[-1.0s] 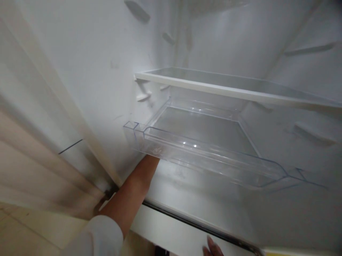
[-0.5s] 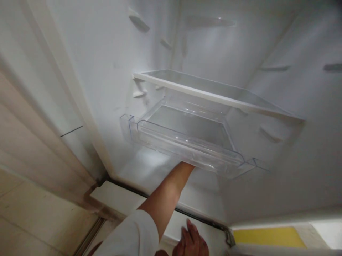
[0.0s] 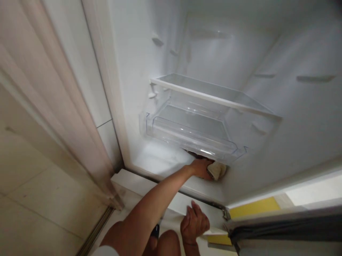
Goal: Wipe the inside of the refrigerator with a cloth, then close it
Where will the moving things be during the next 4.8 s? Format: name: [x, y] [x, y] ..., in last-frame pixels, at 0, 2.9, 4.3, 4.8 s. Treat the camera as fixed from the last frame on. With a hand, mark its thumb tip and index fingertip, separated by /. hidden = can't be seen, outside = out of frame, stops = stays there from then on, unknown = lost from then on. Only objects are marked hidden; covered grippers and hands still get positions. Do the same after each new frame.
grey and beige patterned cloth: [215, 169] [216, 171] [159, 152] [159, 150]
left hand: [212, 182]/[213, 171] [214, 174]/[213, 167] [159, 169]/[157, 158] [156, 163]/[155, 156]

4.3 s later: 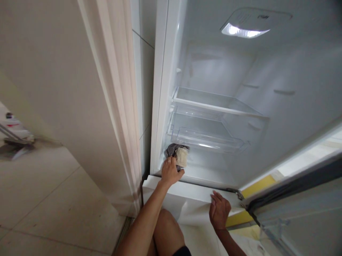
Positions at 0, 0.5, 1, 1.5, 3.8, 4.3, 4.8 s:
grey and beige patterned cloth: [177, 154] [178, 153] [181, 163] [182, 166] hidden hidden [219, 155]
left hand: [180, 169]/[177, 160] [177, 164]/[175, 159] [179, 168]/[175, 165] [175, 162]/[177, 163] [157, 153]/[147, 155] [158, 150]/[149, 153] [159, 151]/[149, 151]
right hand: [213, 200]/[211, 195] [213, 199]/[211, 195] [201, 169]/[202, 162] [193, 166]/[182, 159] unknown

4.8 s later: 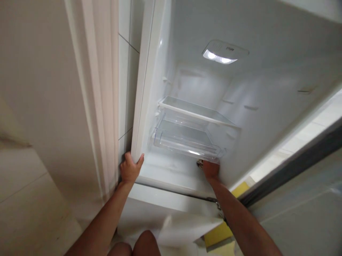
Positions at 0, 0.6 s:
right hand: [204, 158]/[204, 157] [203, 170]/[200, 165]

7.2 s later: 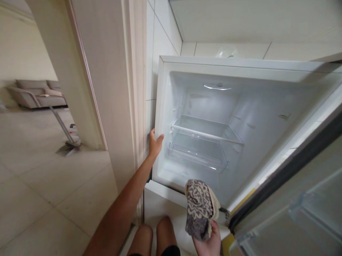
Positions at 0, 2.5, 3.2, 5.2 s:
grey and beige patterned cloth: hidden [204, 191] [189, 153] [185, 135]
left hand: [162, 135]/[156, 129] [196, 195]/[196, 187] [195, 163]/[185, 155] [187, 131]/[184, 130]

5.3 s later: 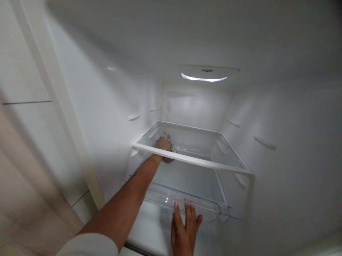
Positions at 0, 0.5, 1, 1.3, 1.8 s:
grey and beige patterned cloth: [168, 149] [188, 155] [202, 183] [185, 189] [159, 163]
left hand: [169, 141]/[164, 141] [194, 151]/[190, 147] [212, 186]/[209, 181] [187, 193]/[191, 187] [162, 162]/[163, 160]

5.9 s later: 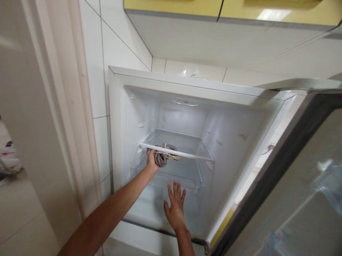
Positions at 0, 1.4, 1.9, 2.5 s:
grey and beige patterned cloth: [165, 154] hidden [197, 153] [169, 154]

